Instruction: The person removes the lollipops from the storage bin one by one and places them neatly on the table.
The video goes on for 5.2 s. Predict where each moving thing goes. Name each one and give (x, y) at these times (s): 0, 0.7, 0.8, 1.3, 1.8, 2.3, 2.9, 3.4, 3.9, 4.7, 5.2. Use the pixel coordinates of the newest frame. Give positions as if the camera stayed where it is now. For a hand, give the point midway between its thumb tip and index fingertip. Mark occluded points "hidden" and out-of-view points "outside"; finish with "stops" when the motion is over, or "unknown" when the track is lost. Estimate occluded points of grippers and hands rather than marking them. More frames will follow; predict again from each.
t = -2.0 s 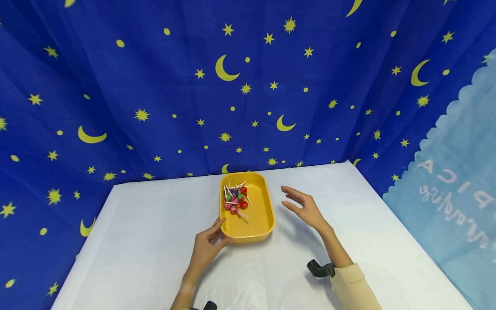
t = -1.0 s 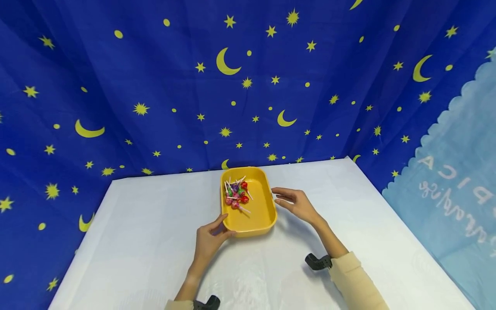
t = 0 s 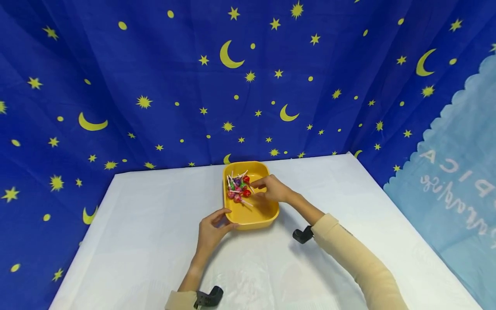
red lollipop: (246, 193) (246, 193) (246, 193) (246, 193) (244, 195) (245, 195) (249, 185) (259, 174) (268, 171) (283, 175) (288, 180)
right hand: (251, 191) (245, 194) (245, 193) (244, 196) (242, 197) (242, 198) (248, 187) (256, 175) (266, 171) (282, 176) (287, 180)

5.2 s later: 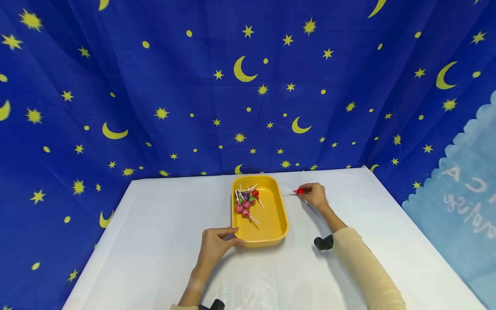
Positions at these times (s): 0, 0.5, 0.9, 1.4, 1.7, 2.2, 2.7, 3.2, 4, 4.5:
right hand: (298, 192) (298, 192) (299, 192) (301, 192) (300, 190) (283, 185) (266, 191) (255, 203) (245, 208) (245, 213)

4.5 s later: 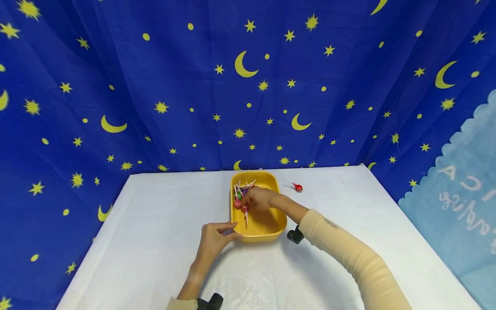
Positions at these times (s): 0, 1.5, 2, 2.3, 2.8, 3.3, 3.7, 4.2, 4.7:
pink lollipop: (244, 208) (252, 210) (258, 202) (260, 195) (269, 186) (282, 184) (291, 186) (296, 192) (299, 196)
left hand: (237, 229) (239, 231) (240, 231) (239, 231) (239, 231) (239, 231) (239, 232) (240, 229) (236, 219)
right hand: (244, 209) (250, 213) (255, 204) (258, 196) (266, 188) (280, 186) (288, 188) (294, 193) (298, 197)

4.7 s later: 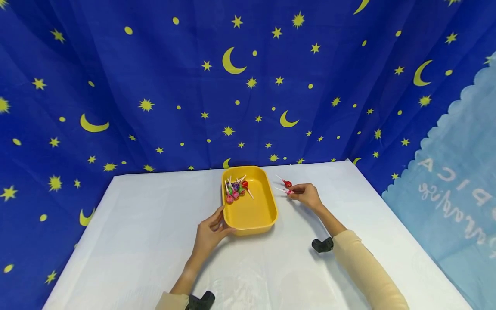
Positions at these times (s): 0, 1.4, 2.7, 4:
right hand: (288, 193) (286, 194) (278, 184) (245, 177)

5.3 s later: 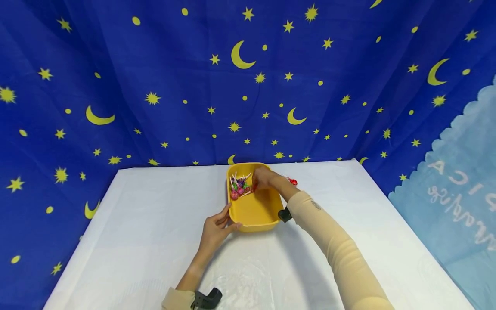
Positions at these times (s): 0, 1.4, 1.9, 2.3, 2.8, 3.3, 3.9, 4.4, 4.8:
red lollipop: hidden (255, 189) (259, 182) (263, 178) (277, 180) (291, 186) (299, 201) stops
right hand: (253, 191) (252, 193) (256, 185) (259, 181) (273, 182) (288, 189) (295, 203) stops

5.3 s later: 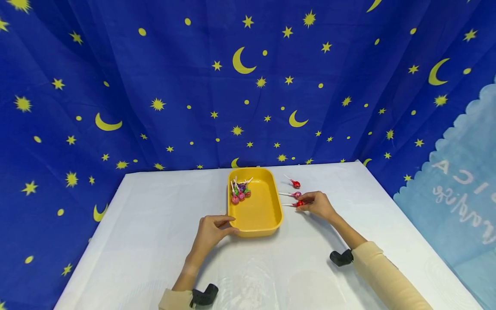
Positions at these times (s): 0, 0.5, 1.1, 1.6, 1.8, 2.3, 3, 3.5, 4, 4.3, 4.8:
right hand: (296, 205) (296, 204) (295, 195) (275, 188) (267, 187) (254, 183) (249, 185) (249, 191) (247, 195) (249, 194) (259, 194)

